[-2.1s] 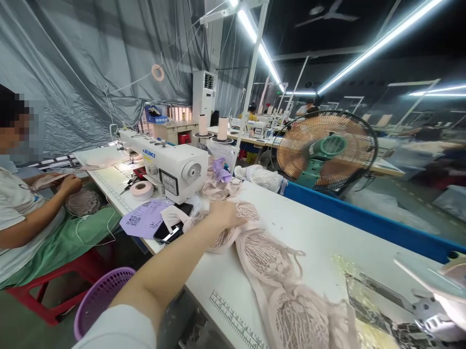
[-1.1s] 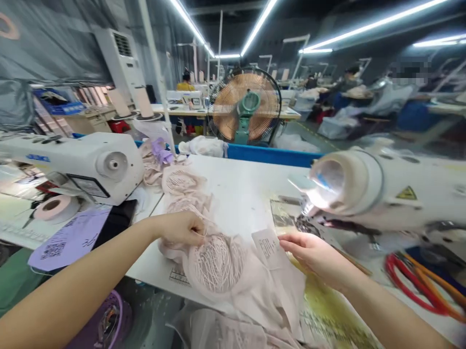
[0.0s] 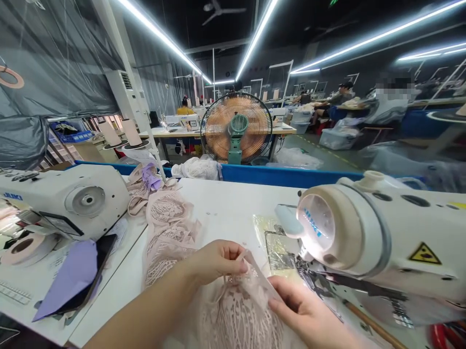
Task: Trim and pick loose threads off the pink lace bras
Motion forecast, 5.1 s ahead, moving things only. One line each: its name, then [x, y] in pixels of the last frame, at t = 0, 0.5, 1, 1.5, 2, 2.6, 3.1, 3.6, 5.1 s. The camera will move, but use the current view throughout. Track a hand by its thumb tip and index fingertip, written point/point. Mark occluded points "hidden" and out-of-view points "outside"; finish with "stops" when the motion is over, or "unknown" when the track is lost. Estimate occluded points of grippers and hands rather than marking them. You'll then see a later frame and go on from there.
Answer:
pink lace bra: [239, 312] [245, 328] [250, 329] [248, 333] [251, 332] stops
left hand: [253, 271]/[252, 268] [263, 282]/[256, 287] [258, 287]/[258, 297] [260, 289]/[263, 289] [255, 284]/[259, 292] [258, 286]/[262, 291] [257, 286]/[258, 294] [258, 289]/[259, 296] [256, 290]/[256, 291]
right hand: [265, 297]/[256, 297] [269, 282]/[267, 285] [267, 284]/[268, 297] [271, 288]/[274, 304] [269, 288]/[272, 301] [271, 292]/[274, 304] [269, 290]/[270, 302] [272, 292]/[273, 306] [290, 283]/[272, 277]

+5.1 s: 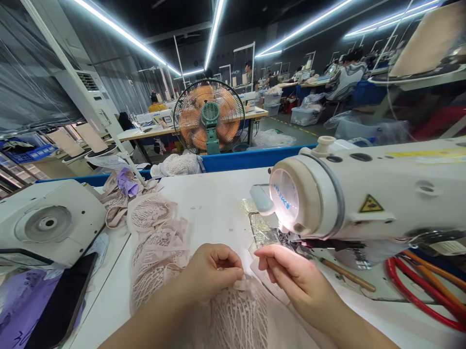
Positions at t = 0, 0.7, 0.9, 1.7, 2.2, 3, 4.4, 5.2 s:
pink lace bra: [240, 314] [237, 316] [238, 316] [238, 317] [239, 318] [239, 317] [240, 322] [241, 325]
left hand: [240, 275]/[240, 276] [248, 274]/[245, 276] [246, 274]/[247, 276] [245, 277]/[248, 280] [247, 277]/[250, 281] [242, 276]/[249, 280] [245, 278]/[250, 283] [243, 280]/[250, 290]
right hand: [271, 260]/[254, 258] [250, 271]/[253, 285] [250, 272]/[254, 287] [251, 275]/[258, 292] [256, 276]/[263, 292] [253, 283]/[253, 281] [256, 280]/[262, 296] [261, 282]/[264, 298]

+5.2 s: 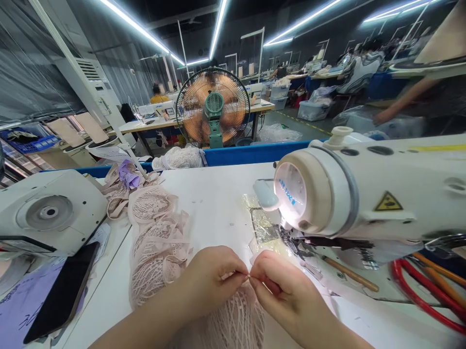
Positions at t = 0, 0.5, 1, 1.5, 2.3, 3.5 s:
left hand: [242, 274]/[249, 284] [240, 273]/[246, 278] [241, 283]/[244, 284] [242, 286]/[245, 286] [241, 285]/[245, 288] [241, 278]/[245, 281]
right hand: [261, 277]/[263, 293] [261, 265]/[254, 256] [263, 270]/[249, 272] [265, 271]/[255, 283] [267, 274]/[256, 287] [260, 271]/[250, 282]

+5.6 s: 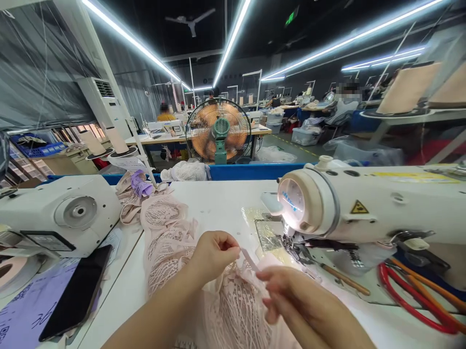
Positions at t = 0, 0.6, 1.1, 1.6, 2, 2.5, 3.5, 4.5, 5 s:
pink lace bra: [240, 306] [238, 298] [239, 298] [247, 299] [248, 298] [248, 292] [245, 297] [248, 307] [245, 303]
left hand: [239, 251]/[241, 255] [241, 253]/[243, 257] [242, 253]/[244, 257] [239, 253]/[245, 260] [242, 249]/[248, 257] [242, 248]/[249, 253] [253, 257]/[250, 259] [251, 267]/[251, 270] [249, 264]/[248, 264]
right hand: [269, 284]/[263, 298] [254, 260]/[248, 268] [254, 260]/[248, 269] [255, 259]/[254, 274] [255, 257]/[253, 271] [256, 263]/[263, 284] [256, 262]/[263, 284] [270, 242]/[270, 253] unknown

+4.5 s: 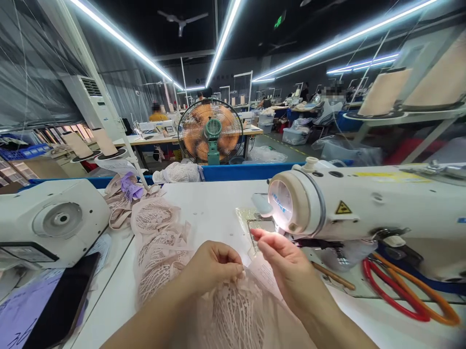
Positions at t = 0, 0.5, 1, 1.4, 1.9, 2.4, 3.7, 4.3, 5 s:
pink lace bra: [239, 312] [235, 309] [236, 309] [237, 306] [238, 305] [237, 306] [238, 309] [236, 309] [231, 307]
left hand: [242, 271]/[242, 274] [239, 268]/[238, 268] [241, 270]/[241, 271] [240, 270]/[243, 272] [242, 269]/[243, 273] [245, 274]/[245, 275] [248, 281]/[248, 281] [244, 275]/[246, 276] [243, 263]/[243, 265]

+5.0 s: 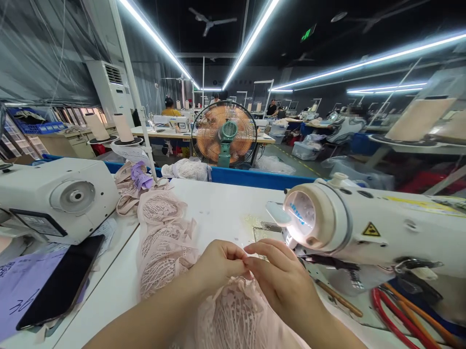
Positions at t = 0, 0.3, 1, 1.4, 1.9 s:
left hand: [255, 268]/[254, 271] [244, 260]/[246, 263] [242, 255]/[244, 258] [246, 258]/[248, 263] [247, 259]/[249, 263]

